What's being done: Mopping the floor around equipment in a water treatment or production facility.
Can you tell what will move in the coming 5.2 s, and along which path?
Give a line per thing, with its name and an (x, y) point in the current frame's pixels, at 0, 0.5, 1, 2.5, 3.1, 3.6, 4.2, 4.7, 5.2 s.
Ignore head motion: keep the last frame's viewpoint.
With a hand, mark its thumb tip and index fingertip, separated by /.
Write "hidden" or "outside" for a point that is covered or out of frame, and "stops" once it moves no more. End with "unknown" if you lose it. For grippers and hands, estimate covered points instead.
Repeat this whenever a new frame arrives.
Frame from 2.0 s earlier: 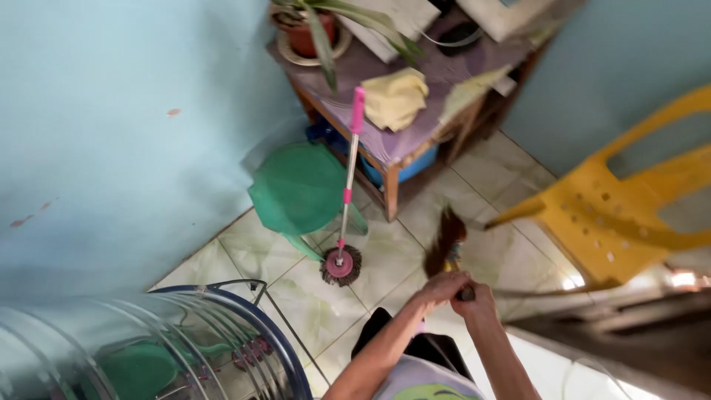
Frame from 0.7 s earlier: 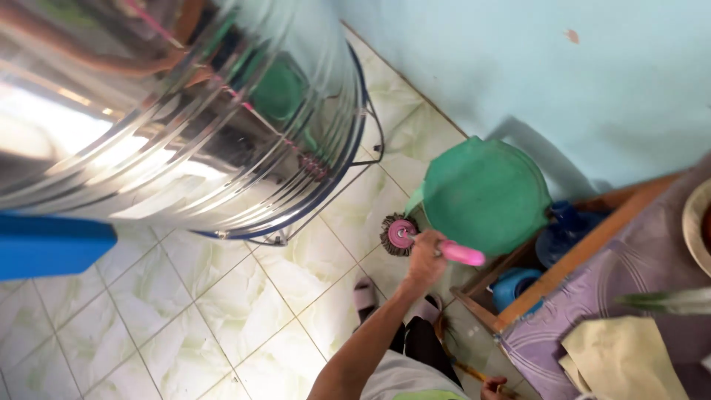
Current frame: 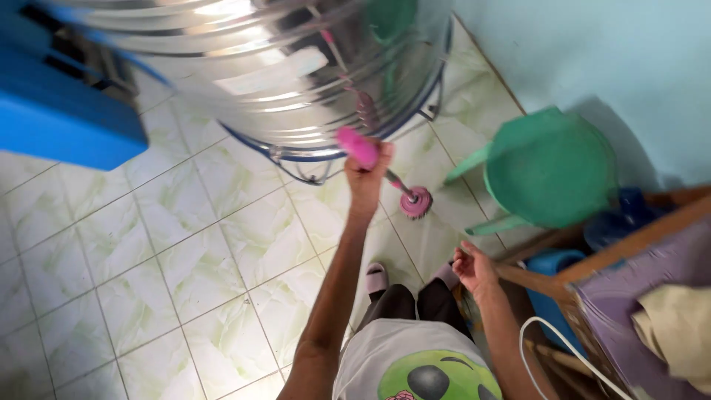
pink spin mop: (389, 176) (339, 228) (180, 270) outside outside outside outside outside outside
left hand: (390, 150)/(384, 152) (348, 207)/(354, 216) outside/(26, 313) outside outside outside outside outside outside
right hand: (468, 244)/(464, 242) (362, 229)/(348, 236) (239, 242)/(229, 250) outside outside outside outside outside outside

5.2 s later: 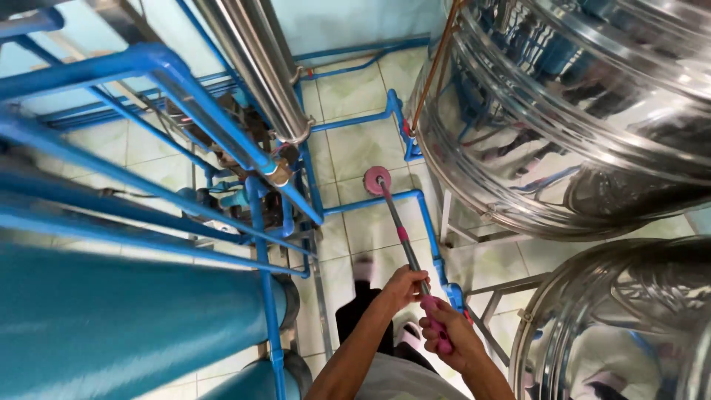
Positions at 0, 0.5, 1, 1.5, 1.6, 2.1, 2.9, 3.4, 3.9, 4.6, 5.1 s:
pink spin mop: (403, 234) (380, 167) (379, 136) (388, 183) (387, 172) (348, 180) (339, 165) (385, 169) (416, 172) (384, 254) (392, 271)
left hand: (426, 270)/(424, 271) (394, 214)/(394, 216) (387, 187)/(386, 187) (396, 237)/(394, 235) (394, 224)/(392, 222) (370, 230)/(369, 226) (363, 202)/(362, 197) (403, 215)/(397, 210) (415, 217)/(417, 219) (422, 317)/(416, 310) (424, 339)/(419, 325)
right hand: (430, 305)/(426, 301) (387, 216)/(385, 206) (380, 177)/(377, 171) (386, 232)/(387, 225) (382, 217)/(383, 210) (362, 226)/(360, 214) (364, 206)/(360, 196) (403, 219)/(403, 209) (408, 216)/(410, 207) (424, 329)/(417, 315) (430, 353)/(425, 338)

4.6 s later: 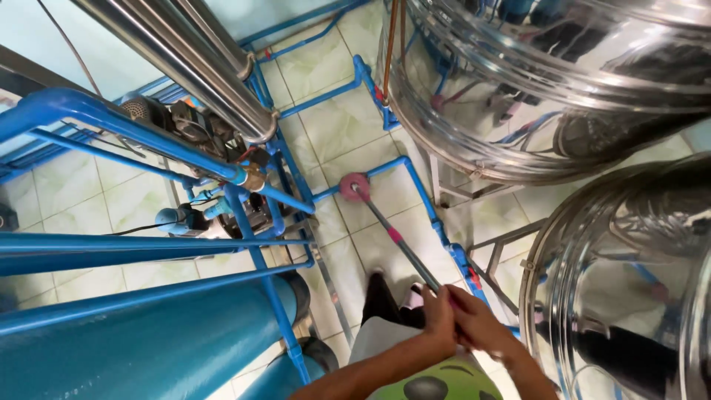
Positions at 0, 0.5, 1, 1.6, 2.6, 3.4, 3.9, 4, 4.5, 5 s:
pink spin mop: (394, 236) (405, 249) (405, 243) (464, 357) (367, 332) (430, 304) (422, 326) (409, 309) (385, 225) (388, 191)
left hand: (441, 288)/(434, 281) (447, 307)/(440, 294) (433, 286)/(434, 288) outside (401, 364)/(394, 348) (449, 352)/(447, 345) (445, 393)/(443, 392) (431, 373)/(429, 371) (387, 287)/(389, 285) (369, 240)/(369, 239)
right hand: (448, 303)/(438, 290) (455, 320)/(448, 306) (435, 303)/(432, 295) outside (406, 393)/(397, 383) (456, 376)/(450, 369) outside/(436, 390) (424, 385)/(424, 373) (376, 292)/(380, 287) (358, 242)/(350, 246)

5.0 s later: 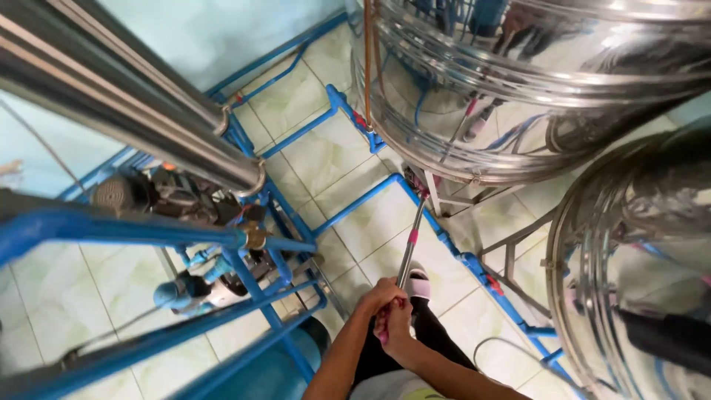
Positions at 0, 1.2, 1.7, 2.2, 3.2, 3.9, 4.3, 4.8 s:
pink spin mop: (413, 237) (397, 195) (380, 189) (357, 194) (355, 227) (397, 215) (403, 261) (435, 318)
left hand: (403, 296)/(402, 292) (399, 248)/(396, 248) (395, 240)/(390, 240) (386, 241)/(380, 243) (389, 270)/(375, 261) (412, 258)/(410, 249) (454, 310)/(433, 299) (498, 357)/(470, 343)
right hand: (393, 303)/(387, 309) (396, 250)/(382, 265) (389, 243)/(384, 245) (382, 248)/(377, 247) (393, 282)/(385, 269) (410, 272)/(408, 261) (469, 333)/(459, 313) (518, 370)/(503, 358)

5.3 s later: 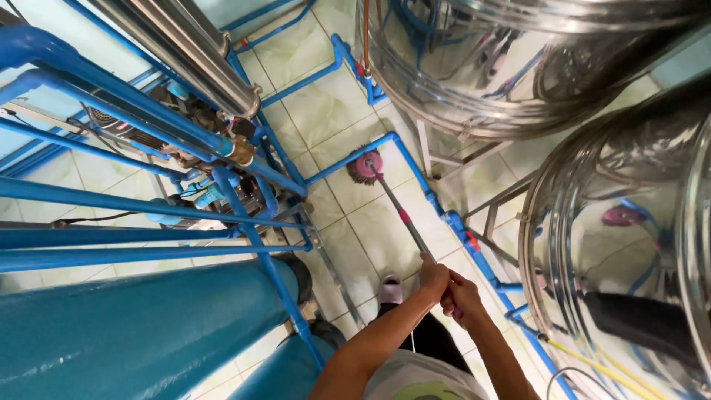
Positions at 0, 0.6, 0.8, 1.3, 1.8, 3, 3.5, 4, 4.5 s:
pink spin mop: (404, 217) (435, 257) (443, 258) (487, 321) (467, 297) (452, 226) (488, 314) outside (416, 292)
left hand: (438, 269)/(420, 254) (455, 311)/(443, 292) (460, 291)/(456, 288) (521, 369)/(505, 353) (506, 335)/(507, 344) (484, 271)/(453, 262) (536, 367)/(505, 356) outside (447, 320)/(448, 318)
right hand: (446, 278)/(439, 268) (461, 325)/(451, 319) (470, 313)/(467, 315) (537, 398)/(533, 396) (515, 364)/(518, 362) (494, 289)/(488, 289) (540, 390)/(532, 393) outside (458, 364)/(453, 351)

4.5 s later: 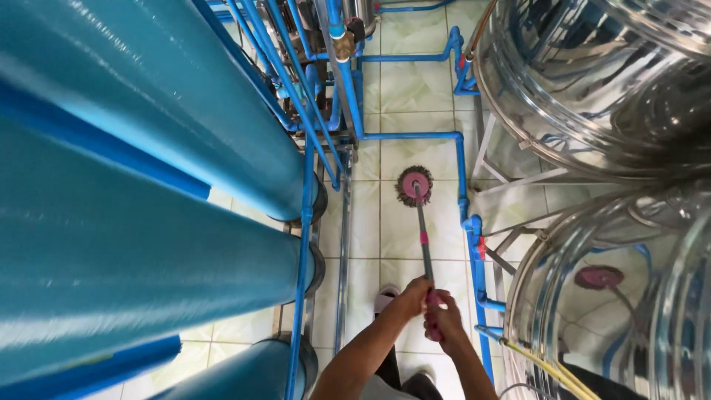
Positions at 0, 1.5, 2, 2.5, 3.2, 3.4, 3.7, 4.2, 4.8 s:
pink spin mop: (424, 238) (427, 278) (439, 244) (447, 215) (486, 143) (484, 154) (478, 158) (543, 138) (497, 137)
left hand: (435, 283)/(436, 286) (446, 329)/(442, 327) (428, 271)/(428, 277) (435, 256)/(439, 249) (456, 146)/(457, 152) (445, 157)/(448, 164) (422, 167)/(428, 174) (496, 150)/(497, 155) (440, 139)/(445, 148)
right hand: (431, 304)/(432, 294) (442, 363)/(443, 342) (439, 266)/(429, 264) (434, 234)/(426, 234) (467, 164)/(460, 165) (466, 175)/(459, 175) (430, 174)/(413, 172) (498, 155)/(496, 155) (442, 147)/(449, 154)

